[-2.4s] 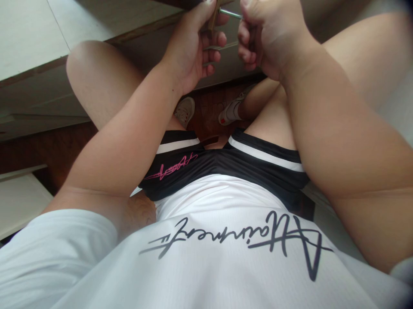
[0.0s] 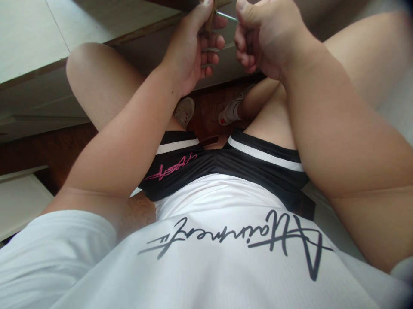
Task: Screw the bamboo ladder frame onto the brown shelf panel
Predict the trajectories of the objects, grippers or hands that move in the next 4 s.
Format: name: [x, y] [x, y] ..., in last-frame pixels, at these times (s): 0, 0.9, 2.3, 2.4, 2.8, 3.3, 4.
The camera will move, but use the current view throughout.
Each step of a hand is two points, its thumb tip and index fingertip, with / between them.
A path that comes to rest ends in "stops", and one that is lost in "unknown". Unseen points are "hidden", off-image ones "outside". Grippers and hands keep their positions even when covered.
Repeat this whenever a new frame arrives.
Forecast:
right hand: outside/[241, 41] outside/[241, 44] outside/[238, 45] outside/[241, 39] outside/[233, 38] outside/[240, 45] outside/[242, 41]

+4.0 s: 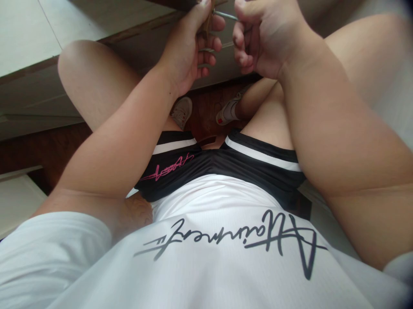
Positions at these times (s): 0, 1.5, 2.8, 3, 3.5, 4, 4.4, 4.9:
silver hex key: [226, 15] [223, 9] [224, 13] [228, 15] [224, 7] [227, 14] [223, 8] [227, 14]

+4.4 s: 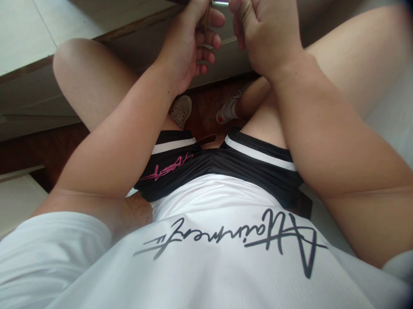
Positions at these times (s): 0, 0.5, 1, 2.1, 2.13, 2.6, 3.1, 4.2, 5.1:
silver hex key: [221, 3] [226, 9] [222, 2] [223, 3] [223, 3] [229, 9] [232, 7] [227, 7] [225, 13]
left hand: outside/[223, 26] outside/[223, 30] outside/[223, 28] outside/[223, 29] outside/[223, 29] outside/[225, 30] outside/[225, 32] outside/[220, 10] outside/[223, 13]
right hand: outside/[239, 42] outside/[239, 37] outside/[236, 40] outside/[241, 43] outside/[240, 43] outside/[242, 37] [246, 3]/[252, 28] [227, 15]/[228, 30] outside/[242, 38]

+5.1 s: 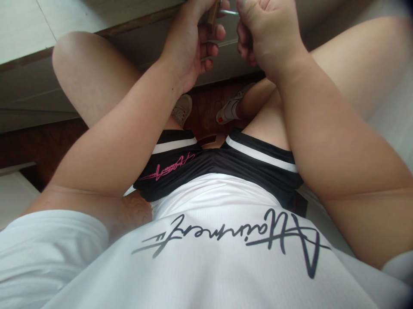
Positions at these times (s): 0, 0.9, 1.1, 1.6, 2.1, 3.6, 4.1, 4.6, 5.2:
silver hex key: [230, 12] [231, 7] [232, 6] [230, 8] hidden [231, 4] [230, 9] [231, 4] [231, 1]

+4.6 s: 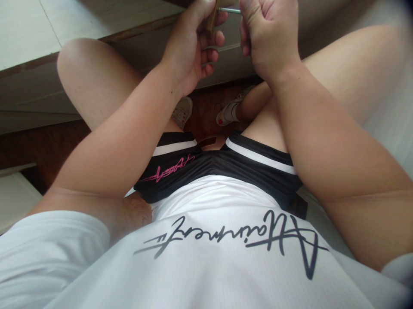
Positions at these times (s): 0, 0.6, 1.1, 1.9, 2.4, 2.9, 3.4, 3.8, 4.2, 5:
right hand: outside/[241, 44] outside/[243, 41] outside/[244, 44] outside/[243, 40] outside/[238, 49] [245, 5]/[248, 37] outside/[248, 43] outside/[242, 47] [247, 6]/[255, 36] [236, 3]/[241, 49]

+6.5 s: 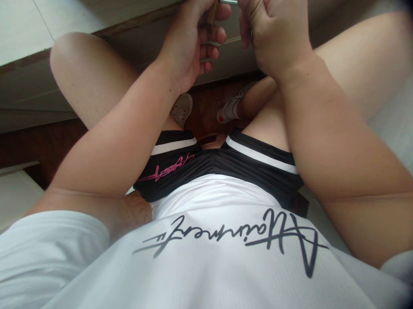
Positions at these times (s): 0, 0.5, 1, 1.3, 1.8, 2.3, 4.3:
silver hex key: [230, 2] [234, 9] outside [232, 1] [250, 1] [229, 6] hidden
right hand: outside/[244, 41] outside/[248, 32] outside/[245, 41] outside/[240, 38] outside/[246, 27] outside/[240, 29] unknown

